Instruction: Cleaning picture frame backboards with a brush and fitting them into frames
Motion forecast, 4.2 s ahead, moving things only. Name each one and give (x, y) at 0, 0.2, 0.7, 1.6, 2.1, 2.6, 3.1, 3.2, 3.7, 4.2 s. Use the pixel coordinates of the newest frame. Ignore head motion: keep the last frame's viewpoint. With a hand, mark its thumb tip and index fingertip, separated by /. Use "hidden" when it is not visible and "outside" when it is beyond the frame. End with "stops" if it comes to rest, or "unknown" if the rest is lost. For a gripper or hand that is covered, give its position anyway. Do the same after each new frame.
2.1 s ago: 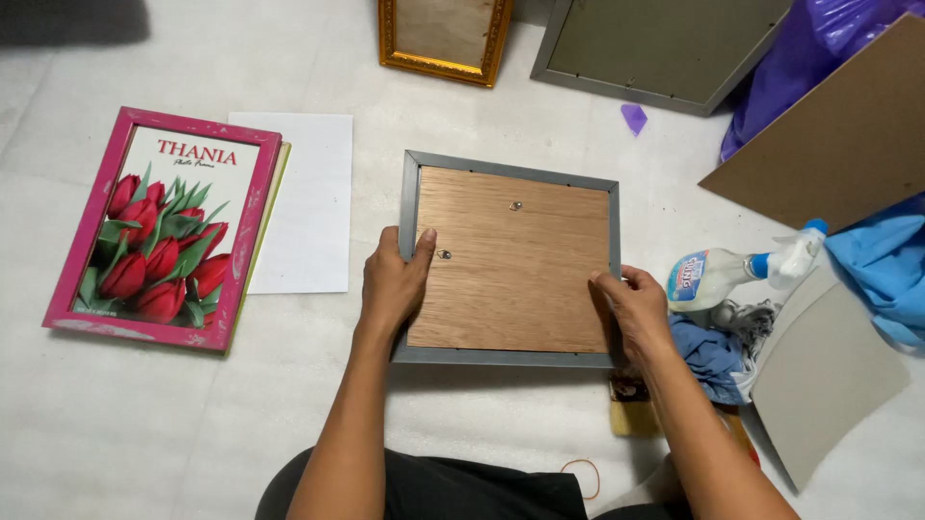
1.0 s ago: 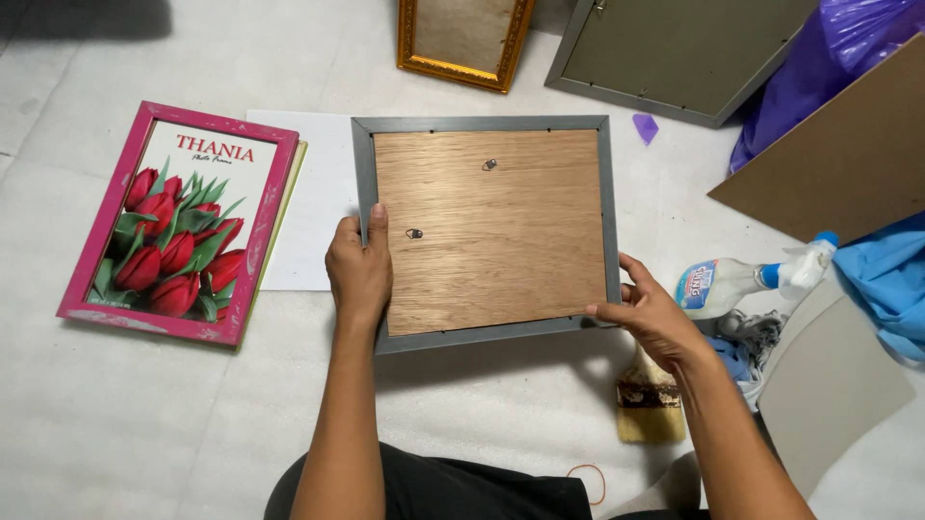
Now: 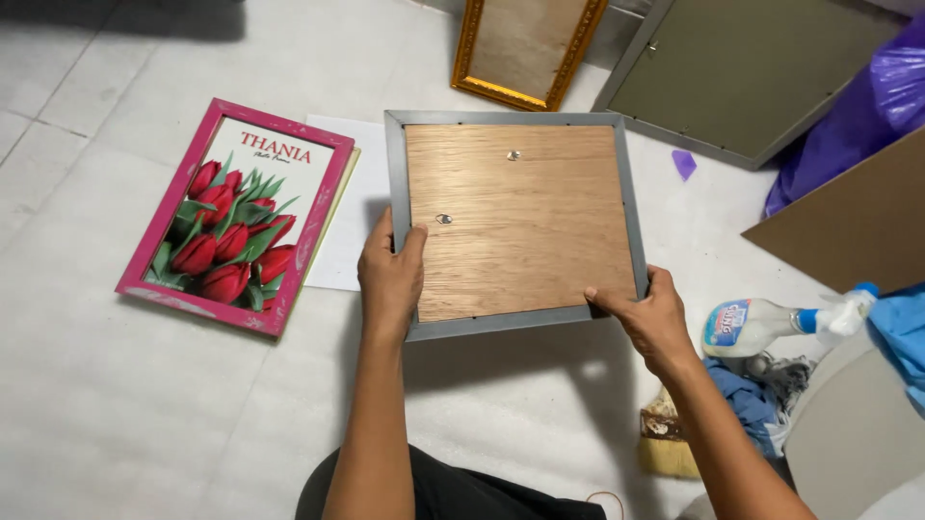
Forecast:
grey picture frame with plywood back: (516, 221) (423, 196) (242, 212) (241, 212) (260, 213) stops
left hand: (429, 228)/(400, 208) (347, 229)/(296, 221) (212, 251)/(160, 297) (236, 245)/(188, 289) (475, 255)/(404, 206) (582, 345)/(560, 281) (580, 333)/(562, 275) (584, 331)/(566, 274) (580, 327)/(564, 274) (574, 318)/(542, 278)
right hand: (575, 289)/(627, 271) (497, 244)/(548, 215) (334, 191)/(363, 150) (335, 184)/(360, 134) (531, 376)/(577, 322) (572, 438)/(599, 334) (596, 433)/(601, 328) (598, 427)/(600, 326) (598, 434)/(604, 326) (600, 437)/(608, 324)

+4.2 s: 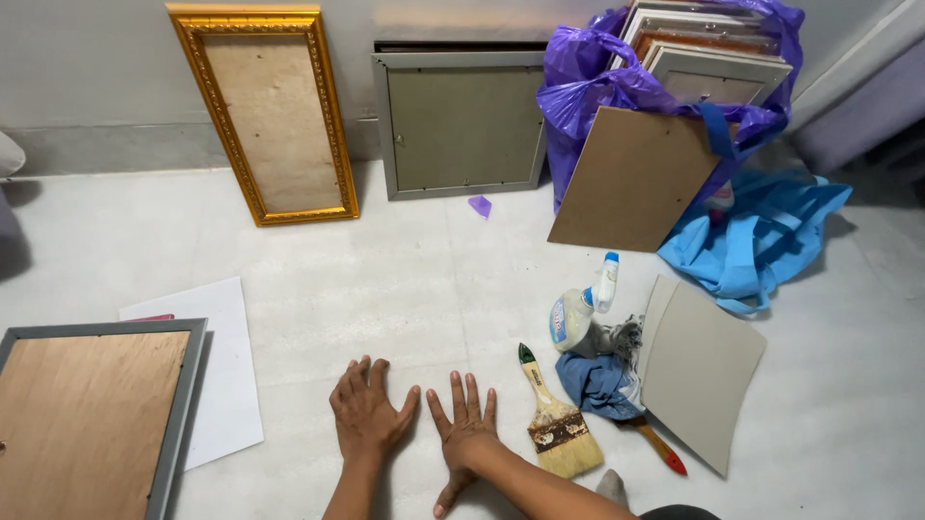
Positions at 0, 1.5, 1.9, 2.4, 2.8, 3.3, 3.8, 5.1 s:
grey picture frame with olive-green back: (464, 126) (458, 124) (473, 129) (443, 146) (338, 168) (294, 178) (289, 163) (289, 171)
left hand: (418, 389)/(379, 365) (399, 378)/(350, 342) (397, 376)/(350, 342) (395, 374)/(347, 339) (394, 373)/(348, 338) (395, 374)/(346, 340) (396, 378)/(346, 341) (399, 384)/(355, 347)
right hand: (435, 510)/(430, 389) (448, 96)/(443, 45) (466, 108)/(461, 79) (426, 118)/(414, 96) (320, 142)/(295, 109) (264, 125)/(248, 109) (322, 135)/(296, 67) (446, 90)/(436, 32)

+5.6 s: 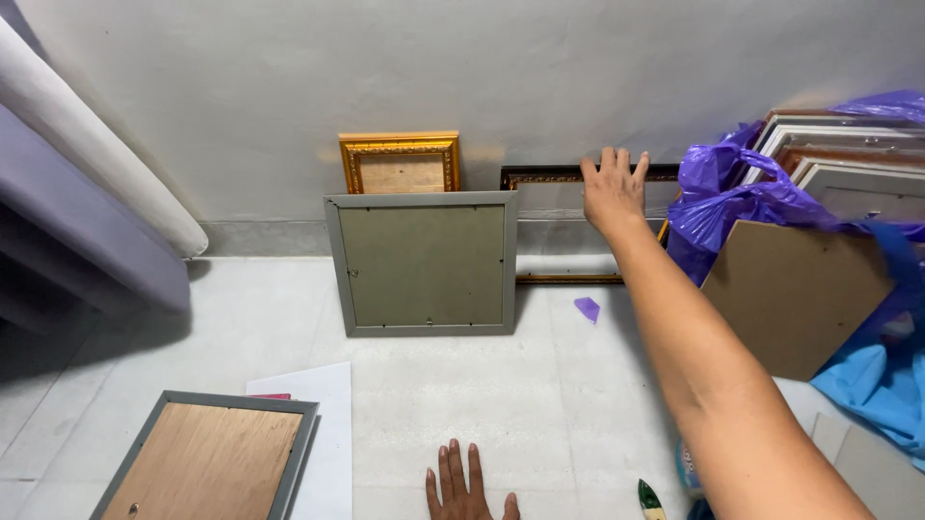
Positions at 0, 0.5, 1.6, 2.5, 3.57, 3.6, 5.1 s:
empty black-and-gold frame with grey back: (590, 225) (588, 212) (601, 342) (539, 479) (532, 508) (534, 506) (532, 516)
left hand: (510, 497)/(473, 447) (511, 498)/(471, 446) (402, 438)/(455, 425) (432, 506)/(427, 478) outside outside (464, 516)/outside
right hand: (588, 188)/(590, 167) (610, 180)/(603, 160) (665, 267)/(671, 250) outside/(626, 459) outside/(640, 504) outside/(641, 506) outside/(623, 496)

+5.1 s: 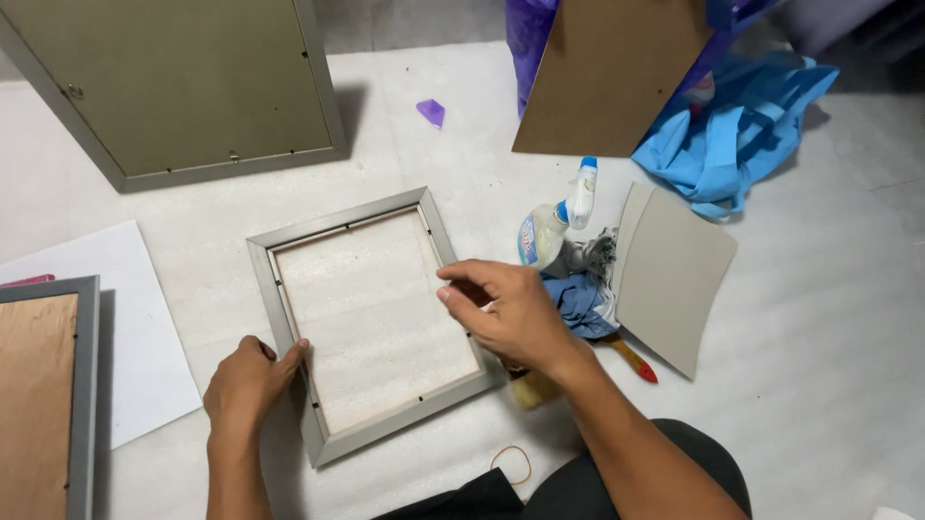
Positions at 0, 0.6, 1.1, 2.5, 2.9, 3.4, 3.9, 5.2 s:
empty black-and-gold frame with grey back: (373, 321) (376, 324) (369, 320) (347, 434) stops
light tan backboard: hidden hidden hidden (348, 296) (343, 306) (339, 312) (369, 299) (486, 132)
darker brown stained backboard: (614, 75) (603, 62) (598, 71) hidden hidden hidden (210, 362) (291, 300)
left hand: (304, 339)/(271, 369) (298, 324)/(276, 370) (295, 320)/(274, 366) (218, 332)/(237, 319) (236, 318)/(257, 301) (163, 324)/(230, 286) (179, 320)/(213, 286) (125, 322)/(179, 280)
right hand: (444, 296)/(437, 276) (618, 21)/outside (606, 44)/outside (494, 249)/(474, 220) (443, 282)/(464, 242) (433, 291)/(448, 265) (471, 259)/(484, 253) (588, 199)/(587, 194)

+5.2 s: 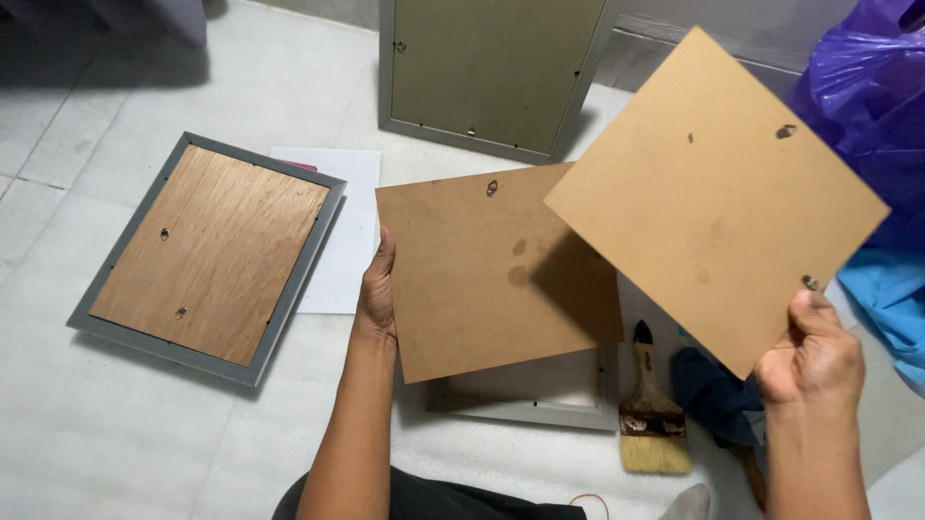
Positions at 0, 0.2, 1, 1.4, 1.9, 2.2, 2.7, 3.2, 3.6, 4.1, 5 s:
light tan backboard: (718, 199) (600, 243) (550, 282) (546, 282) (490, 254) (469, 209) (470, 224) (501, 246) (504, 248) (511, 257) (518, 241)
darker brown stained backboard: (494, 272) (446, 291) (539, 395) (538, 394) (678, 283) outside (872, 199) (870, 183) stops
wide paintbrush with green-tipped handle: (652, 412) (652, 412) (652, 412) (652, 412) (652, 412) (652, 412) (652, 412) (652, 412) (657, 412) (711, 320) (751, 296)
left hand: (381, 234)/(415, 220) (408, 241)/(437, 233) (465, 265)/(455, 247) (457, 254)/(448, 252) (369, 238)/(384, 234) (354, 228)/(379, 206) (364, 232)/(382, 209) (406, 241)/(421, 225) (401, 242)/(419, 230) (404, 239)/(420, 229) (461, 256)/(483, 258)
right hand: (806, 301)/(808, 295) (714, 299)/(715, 292) (655, 295)/(652, 285) (663, 296)/(657, 286) (766, 287)/(772, 256) outside outside/(920, 125) (757, 279)/(754, 274) (640, 374)/(664, 361) (686, 307)/(686, 310) (902, 281)/(827, 279)

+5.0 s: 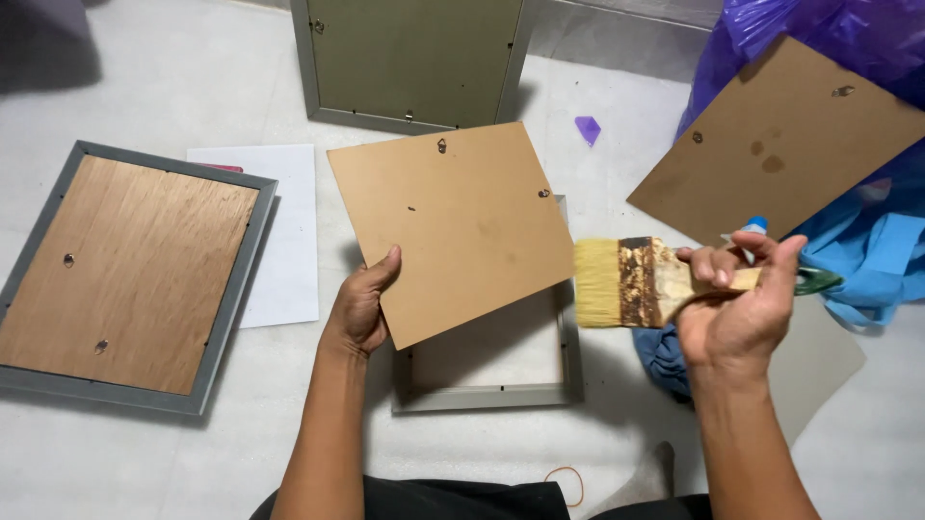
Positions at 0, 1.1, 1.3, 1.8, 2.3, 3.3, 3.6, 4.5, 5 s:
light tan backboard: (452, 231) (475, 245) (487, 248) (469, 257) (422, 223) (439, 249) (468, 273) (486, 308) (513, 360)
wide paintbrush with green-tipped handle: (672, 282) (670, 251) (583, 277) (620, 272) (559, 296) (658, 267) (569, 282) (688, 246) (600, 272)
left hand: (393, 254)/(418, 252) (413, 262)/(419, 257) (429, 271)/(435, 262) (368, 266)/(385, 249) (424, 282)/(419, 304) (403, 311)/(407, 280) (428, 325)/(432, 282) (414, 344)/(435, 302) (466, 367)/(495, 332)
right hand: (810, 244)/(746, 247) (661, 245)/(686, 216) (581, 271)/(594, 232) (620, 252)/(619, 242) (562, 283)/(549, 268) (631, 255)/(645, 224) (562, 274)/(565, 251) (683, 229)/(692, 216) (596, 258)/(600, 231)

